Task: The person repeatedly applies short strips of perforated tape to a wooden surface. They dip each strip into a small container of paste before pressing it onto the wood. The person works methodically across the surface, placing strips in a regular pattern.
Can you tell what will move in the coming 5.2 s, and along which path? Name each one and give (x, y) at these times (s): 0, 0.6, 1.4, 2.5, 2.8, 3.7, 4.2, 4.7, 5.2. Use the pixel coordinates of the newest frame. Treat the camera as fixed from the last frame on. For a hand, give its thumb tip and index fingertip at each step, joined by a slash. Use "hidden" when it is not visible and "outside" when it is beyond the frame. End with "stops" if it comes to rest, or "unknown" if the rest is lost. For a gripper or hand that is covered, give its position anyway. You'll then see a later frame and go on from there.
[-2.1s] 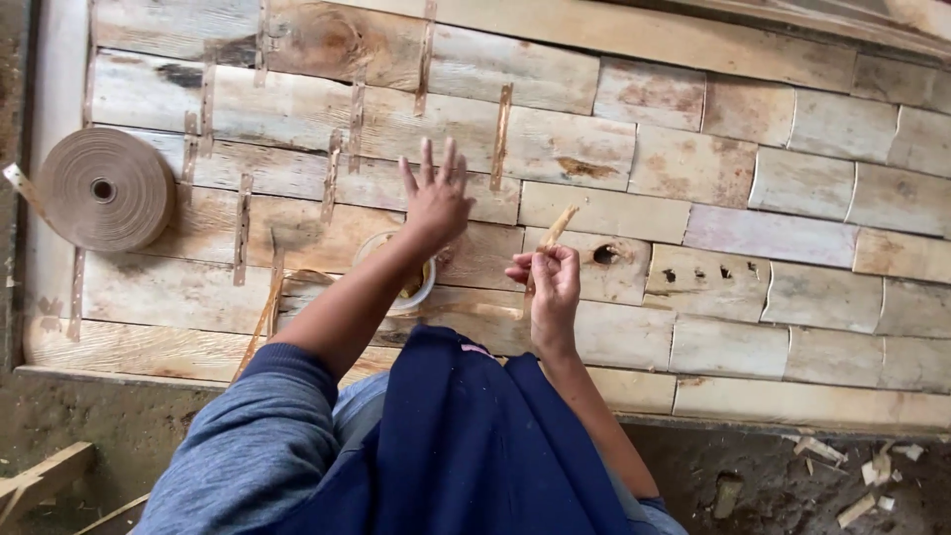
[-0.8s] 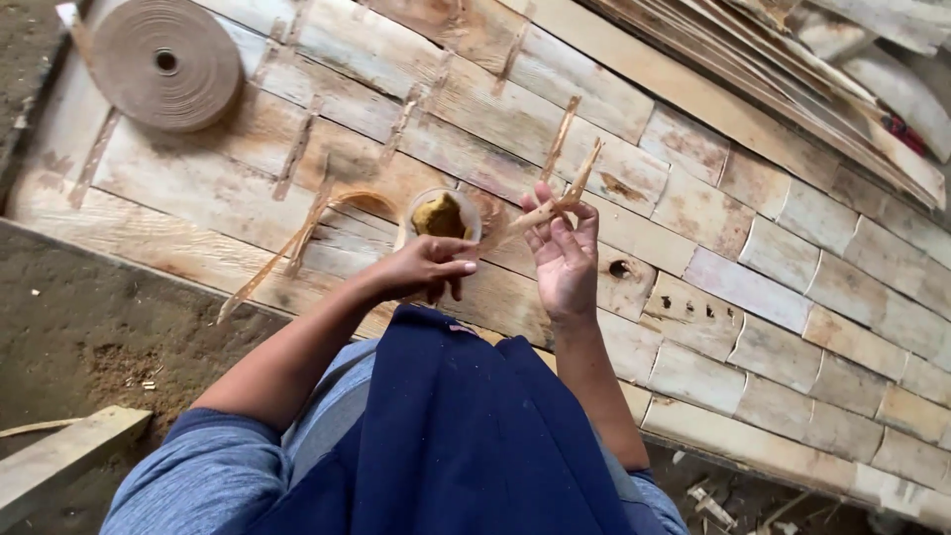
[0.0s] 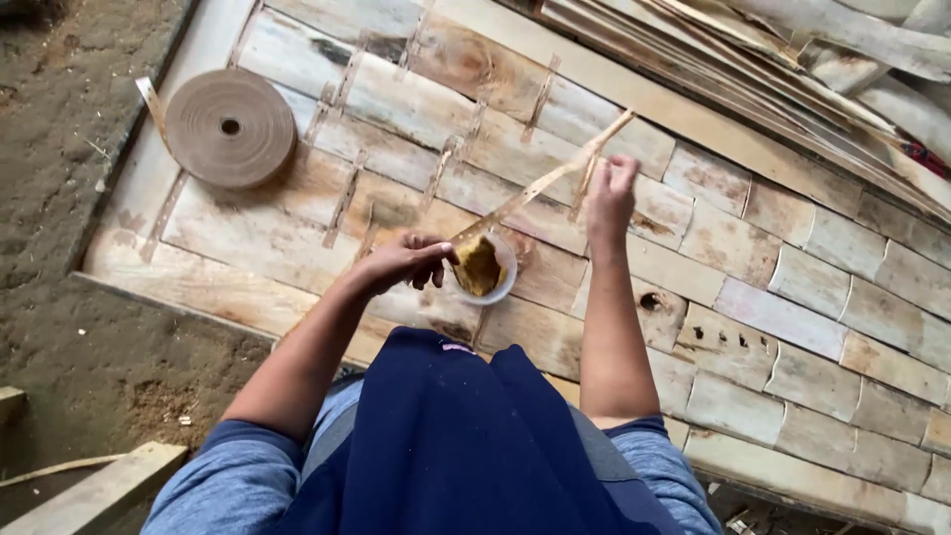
long perforated brown tape strip: (528, 195) (538, 143) (511, 181) (515, 222) (507, 224) (477, 281) (587, 296) (603, 336) (597, 330)
left hand: (451, 249)/(454, 263) (460, 206)/(458, 215) (464, 222)/(470, 231) (459, 276)/(454, 298) (459, 277)/(457, 297) (454, 326)/(479, 328) (522, 337)/(542, 296) (596, 366)/(605, 325) (598, 268)/(611, 271)
right hand: (603, 161)/(607, 161) (440, 72)/(452, 41) (517, 167)/(509, 205) (458, 303)/(461, 259) (459, 297)/(459, 257) (508, 284)/(501, 249) (645, 279)/(646, 272) (635, 306)/(587, 297) (599, 340)/(582, 349)

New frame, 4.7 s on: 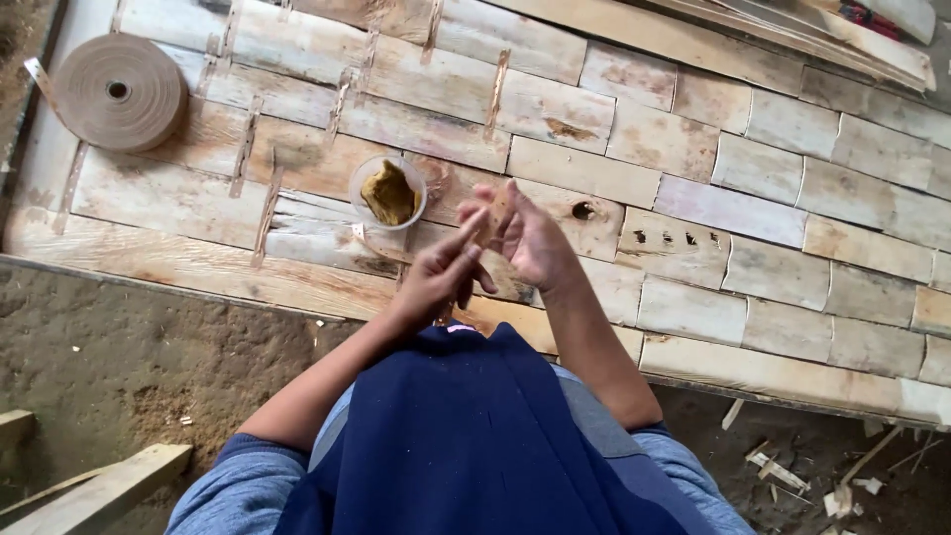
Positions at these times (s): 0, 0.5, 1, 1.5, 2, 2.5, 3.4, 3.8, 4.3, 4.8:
long perforated brown tape strip: (490, 223) (495, 225) (499, 219) (543, 153) (529, 197) (510, 190) (505, 192) (504, 194) (503, 208) (502, 212)
left hand: (479, 250)/(485, 207) (490, 164)/(511, 168) (502, 120)/(504, 118) (552, 104)/(554, 101) (540, 133)/(537, 121) (518, 125)/(524, 119) (517, 125)/(517, 122) (499, 109)/(516, 94) (519, 150)/(531, 120) (517, 161)/(526, 129)
right hand: (517, 185)/(479, 192) (486, 228)/(477, 243) (493, 270)/(487, 278) (528, 182)/(530, 185) (522, 232)/(516, 240) (500, 239)/(496, 245) (492, 236)/(489, 244) stops

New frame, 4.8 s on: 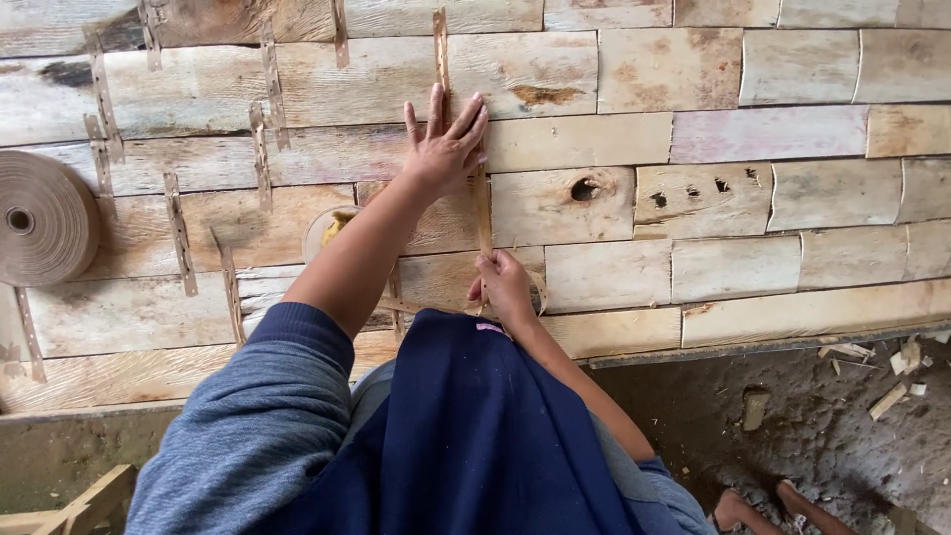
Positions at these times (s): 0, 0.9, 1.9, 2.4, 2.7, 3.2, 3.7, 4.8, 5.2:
long perforated brown tape strip: (484, 226) (480, 229) (544, 190) (536, 82) (533, 53) (527, 90) (512, 176) (480, 225) (493, 237)
left hand: (487, 157)/(488, 111) (489, 197)/(489, 108) (483, 211)/(487, 110) (482, 205)/(480, 100) (480, 204)/(483, 105) (489, 93)/(495, 77) (513, 134)/(507, 132) (457, 160)/(447, 160) (493, 180)/(478, 158)
right hand: (477, 257)/(476, 269) (471, 257)/(467, 267) (527, 176)/(544, 171) (479, 126)/(521, 94) (482, 109)/(523, 63) (500, 132)/(503, 122) (497, 187)/(499, 197) (487, 254)/(486, 265) (490, 277)/(488, 287)

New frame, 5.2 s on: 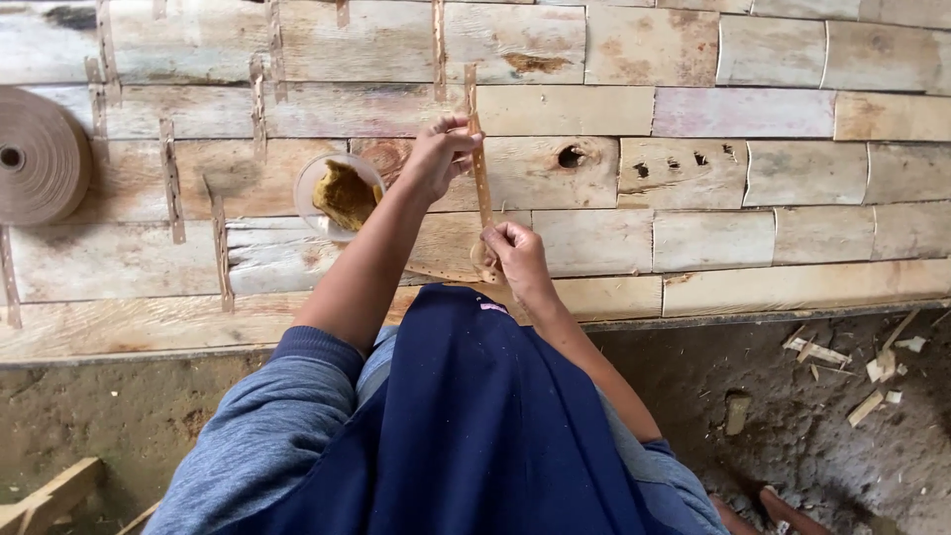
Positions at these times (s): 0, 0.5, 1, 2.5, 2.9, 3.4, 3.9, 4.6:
long perforated brown tape strip: (483, 193) (482, 192) (481, 192) (484, 222) (487, 237) (486, 236) (496, 242) (551, 246)
left hand: (484, 138)/(470, 119) (483, 132)/(474, 126) (474, 127)/(472, 127) (484, 197)/(485, 134) (488, 220)/(485, 133) (487, 228)/(486, 134) (484, 223)/(489, 129) (510, 104)/(490, 59)
right hand: (479, 229)/(477, 240) (477, 222)/(480, 242) (477, 218)/(476, 234) (475, 226)/(474, 238) (472, 226)/(475, 240) (481, 223)/(475, 236) (508, 196)/(505, 211) (546, 226)/(544, 235)

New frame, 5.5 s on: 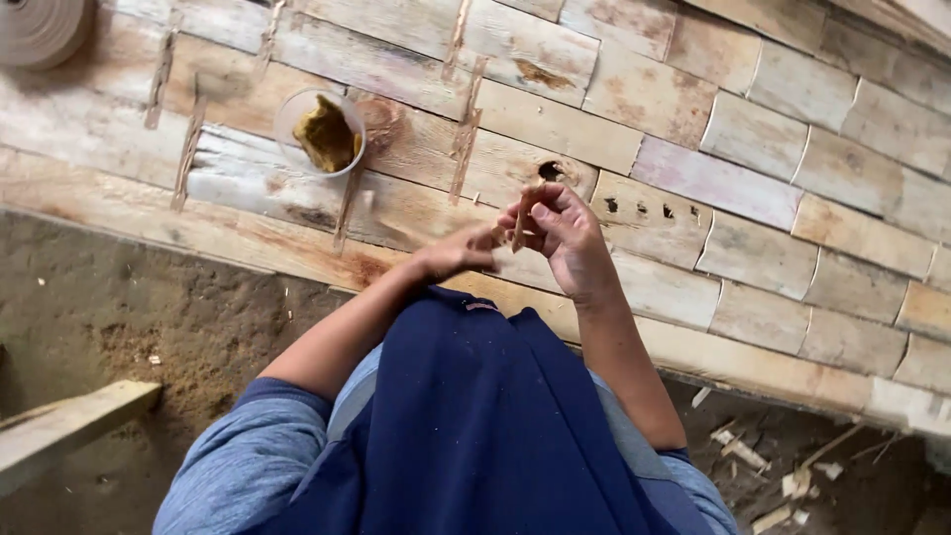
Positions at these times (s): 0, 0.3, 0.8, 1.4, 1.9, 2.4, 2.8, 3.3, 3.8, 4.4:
long perforated brown tape strip: (520, 223) (484, 211) (328, 148) (336, 96) (325, 105) (293, 143) (247, 143) (358, 128) (541, 194) (663, 152)
left hand: (506, 268)/(526, 234) (455, 239)/(465, 224) (358, 209)/(317, 94) (265, 147)/(277, 181) (269, 140)/(280, 169) (272, 135)/(277, 161) (177, 73)/(202, 145) (350, 151)/(381, 173) (541, 200)/(560, 201) outside/(691, 8)
right hand: (536, 206)/(527, 190) (510, 174)/(490, 162) (368, 139)/(359, 96) (406, 62)/(411, 34) (483, 91)/(508, 46) (306, 185)/(306, 131) (313, 188)/(313, 131) (399, 126)/(342, 167) (590, 161)/(528, 192) (718, 28)/(659, 58)

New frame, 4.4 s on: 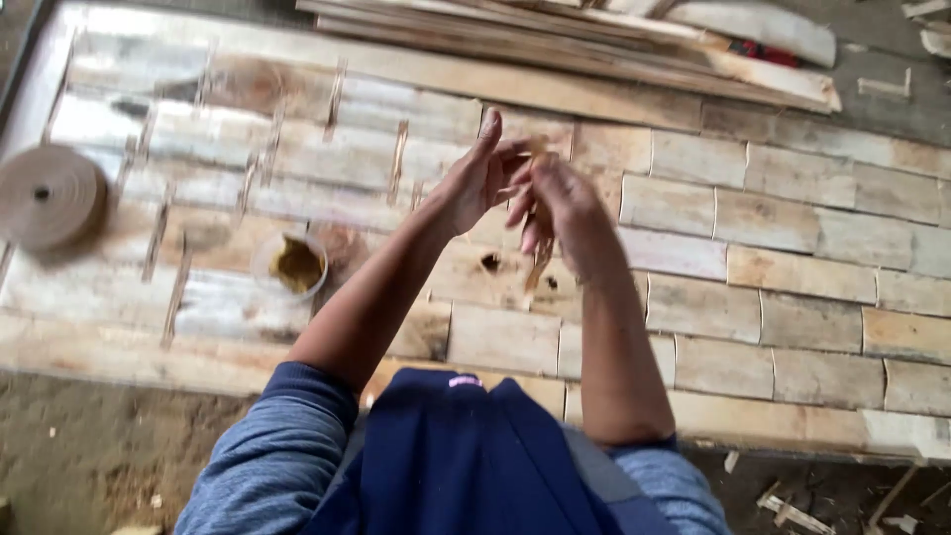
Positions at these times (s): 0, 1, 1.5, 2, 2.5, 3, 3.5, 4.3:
long perforated brown tape strip: (539, 245) (474, 204) (474, 201) (472, 196) (470, 203) (468, 200) (436, 225) (431, 189)
left hand: (499, 109)/(542, 137) (482, 98)/(481, 93) (489, 100)/(478, 96) (483, 103)/(488, 89) (486, 112)/(492, 96) (486, 132)/(492, 92) (481, 145)/(493, 120) (473, 157)/(494, 117)
right hand: (539, 158)/(514, 179) (476, 155)/(466, 172) (472, 155)/(464, 169) (472, 150)/(463, 167) (470, 157)/(460, 170) (469, 156)/(461, 171) (471, 159)/(463, 174) (460, 122)/(454, 139)

